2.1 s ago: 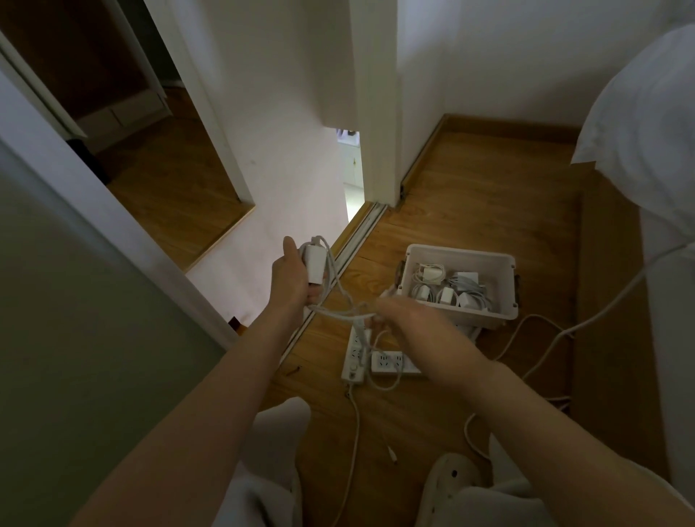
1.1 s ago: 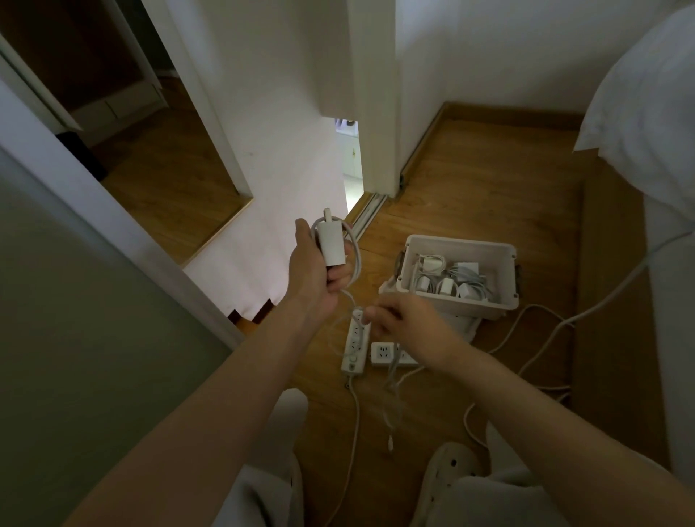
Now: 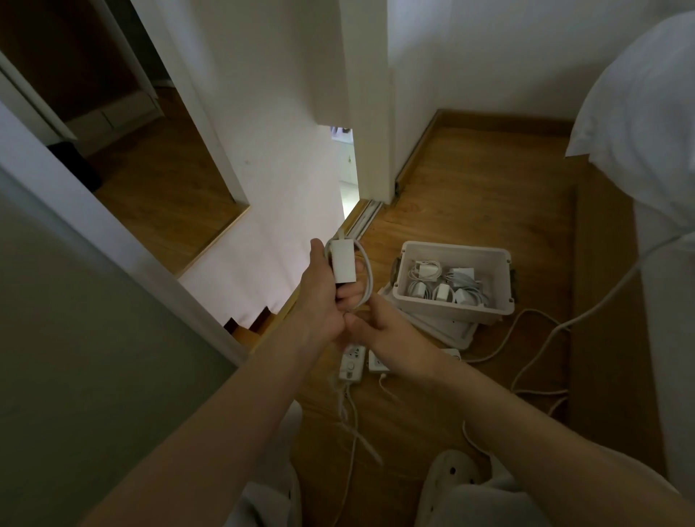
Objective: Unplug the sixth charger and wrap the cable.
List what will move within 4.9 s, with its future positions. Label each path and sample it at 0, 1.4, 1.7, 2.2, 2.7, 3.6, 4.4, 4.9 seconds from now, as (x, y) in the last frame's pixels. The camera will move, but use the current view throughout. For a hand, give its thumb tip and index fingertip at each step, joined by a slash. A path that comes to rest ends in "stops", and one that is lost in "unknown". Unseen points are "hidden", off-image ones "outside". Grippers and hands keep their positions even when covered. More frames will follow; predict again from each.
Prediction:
white charger with cable: (343, 262) (347, 268) (348, 260) (336, 259) (345, 271) (339, 296) (345, 260) (323, 250)
left hand: (320, 239)/(362, 252) (346, 251)/(336, 243) (343, 244)/(343, 241) (324, 233)/(326, 236) (345, 235)/(376, 255) (354, 288)/(355, 265) (336, 236)/(338, 237) (334, 238)/(332, 232)
right hand: (340, 313)/(335, 293) (382, 286)/(372, 297) (431, 254)/(410, 264) (350, 317)/(339, 332) (372, 321)/(383, 342) (379, 285)/(390, 299) (355, 298)/(345, 303) (374, 290)/(364, 279)

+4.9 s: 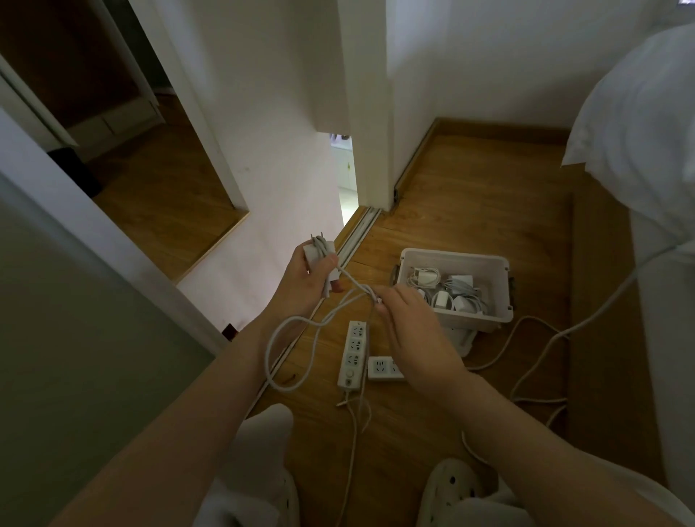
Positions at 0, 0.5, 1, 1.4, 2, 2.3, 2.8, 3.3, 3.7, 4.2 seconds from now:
white charger with cable: (321, 259) (334, 266) (341, 279) (303, 277) (327, 286) (346, 279) (330, 267) (325, 268) (305, 250) (351, 313)
left hand: (333, 247)/(331, 241) (345, 258)/(343, 253) (340, 269)/(349, 269) (315, 290)/(304, 264) (337, 293)/(324, 267) (362, 280)/(351, 266) (331, 251)/(340, 252) (315, 246)/(333, 254) (295, 231)/(315, 234) (363, 317)/(374, 276)
right hand: (372, 299)/(362, 287) (405, 282)/(382, 289) (362, 328)/(354, 299) (412, 296)/(406, 305) (358, 334)/(360, 341) (339, 359)/(339, 330) (366, 314)/(357, 325) (361, 301)/(361, 296) (374, 311)/(382, 345) (378, 305)/(396, 317)

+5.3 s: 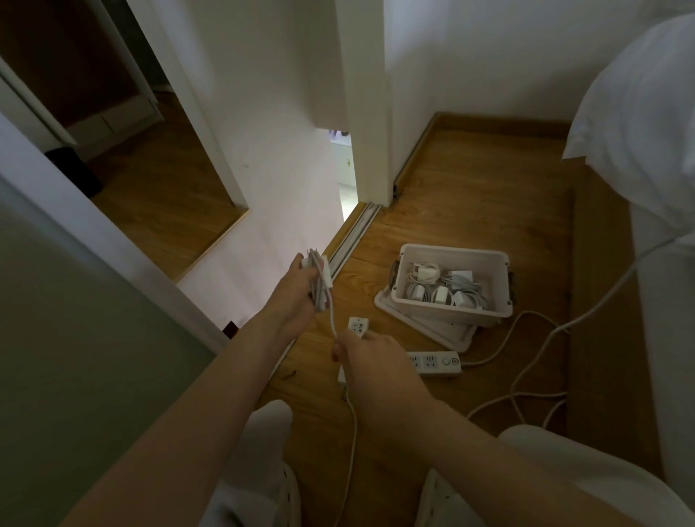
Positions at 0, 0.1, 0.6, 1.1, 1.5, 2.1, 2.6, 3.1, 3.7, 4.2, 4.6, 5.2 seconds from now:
white charger with cable: (319, 277) (323, 270) (321, 260) (331, 297) (316, 305) (322, 276) (335, 283) (329, 285) (337, 296) (332, 278) (341, 283) (335, 289)
left hand: (323, 261)/(331, 263) (322, 261)/(332, 260) (311, 233)/(334, 242) (345, 260)/(374, 277) (333, 278)/(341, 267) (335, 269)/(327, 249) (323, 250)/(343, 267) (329, 238)/(365, 259) (350, 284)/(352, 267) (339, 267)/(333, 256) (331, 252)/(331, 254) (333, 241)/(371, 271)
right hand: (336, 345)/(330, 343) (332, 346)/(325, 349) (363, 363)/(353, 360) (369, 319)/(370, 320) (366, 313)/(371, 324) (362, 280)/(361, 294) (331, 324)/(318, 314) (360, 316)/(369, 334) (376, 276)/(375, 291) (386, 266)/(376, 279) (345, 332)/(328, 291) (352, 306)/(337, 281)

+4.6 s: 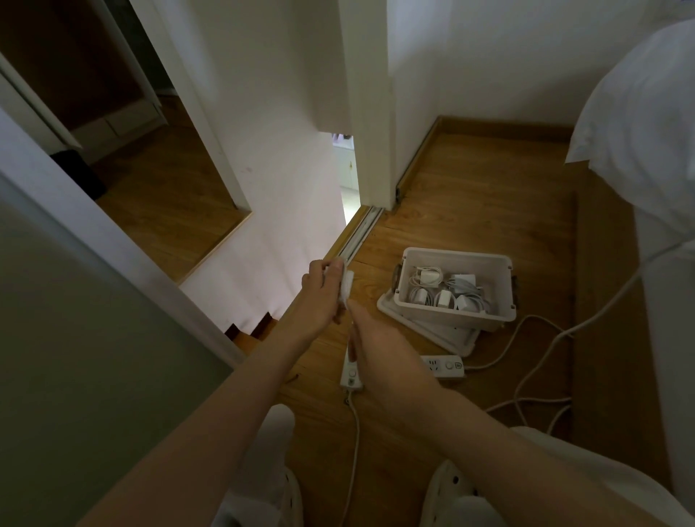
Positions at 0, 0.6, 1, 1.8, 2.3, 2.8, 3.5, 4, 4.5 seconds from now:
white charger with cable: (345, 287) (340, 293) (339, 315) (347, 329) (357, 307) (342, 295) (330, 273) (346, 289) (348, 284)
left hand: (335, 256)/(335, 258) (337, 245)/(376, 275) (356, 262)/(371, 308) (359, 328)/(373, 314) (356, 318)/(365, 273) (341, 294)/(353, 292) (325, 243)/(337, 252) (354, 262)/(363, 271) (352, 254)/(359, 260)
right hand: (349, 336)/(333, 295) (356, 310)/(342, 285) (348, 315)/(338, 304) (378, 335)/(381, 349) (387, 293)/(382, 306) (352, 315)/(333, 302) (359, 330)/(337, 314) (376, 307)/(362, 304) (399, 293)/(384, 284)

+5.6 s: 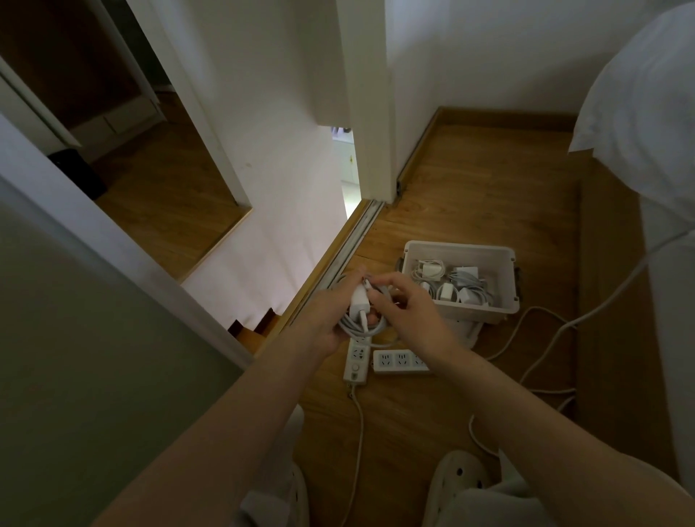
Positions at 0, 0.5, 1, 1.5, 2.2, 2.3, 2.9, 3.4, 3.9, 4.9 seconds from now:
white charger with cable: (361, 303) (345, 307) (357, 284) (368, 296) (365, 305) (369, 308) (359, 304) (354, 295) (359, 282) (395, 282)
left hand: (367, 269)/(377, 290) (357, 271)/(359, 291) (370, 253)/(377, 261) (379, 264)/(393, 281) (381, 277)/(391, 291) (386, 280)/(393, 292) (373, 270)/(385, 284) (370, 261)/(377, 284) (376, 264)/(371, 257) (384, 257)/(390, 264)
right hand: (368, 286)/(361, 281) (390, 256)/(386, 264) (413, 274)/(406, 273) (396, 296)/(386, 287) (388, 313)/(393, 299) (389, 315)/(395, 303) (374, 293)/(368, 286) (377, 308)/(370, 294) (413, 266)/(397, 274) (376, 301)/(381, 296)

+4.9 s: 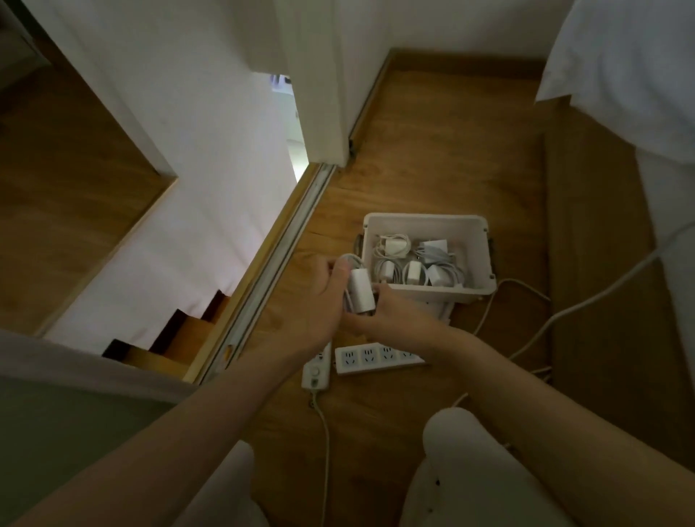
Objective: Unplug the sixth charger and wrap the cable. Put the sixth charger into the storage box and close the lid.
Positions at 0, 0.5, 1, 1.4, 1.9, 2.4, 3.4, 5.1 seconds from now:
white charger with cable: (359, 289) (416, 264) (386, 267) (388, 269) (391, 272) (391, 272) (366, 235) (365, 261)
white plastic storage box: (427, 256) (427, 256) (427, 256) (427, 256) (428, 257) (429, 257) (398, 235) (391, 249)
white perforated box lid: (432, 311) (432, 311) (432, 311) (432, 311) (432, 311) (402, 305) (404, 273) (410, 183)
left hand: (341, 255)/(351, 263) (380, 282)/(383, 261) (359, 291)/(371, 286) (357, 292)/(370, 286) (364, 289)/(371, 284) (362, 293)/(373, 287) (349, 248)/(352, 239) (348, 300)/(355, 285)
right hand: (335, 318)/(341, 310) (392, 279)/(418, 257) (378, 280)/(408, 257) (382, 271)/(401, 261) (376, 348)/(378, 331) (410, 320)/(409, 312) (424, 310)/(412, 291) (434, 197)/(427, 183)

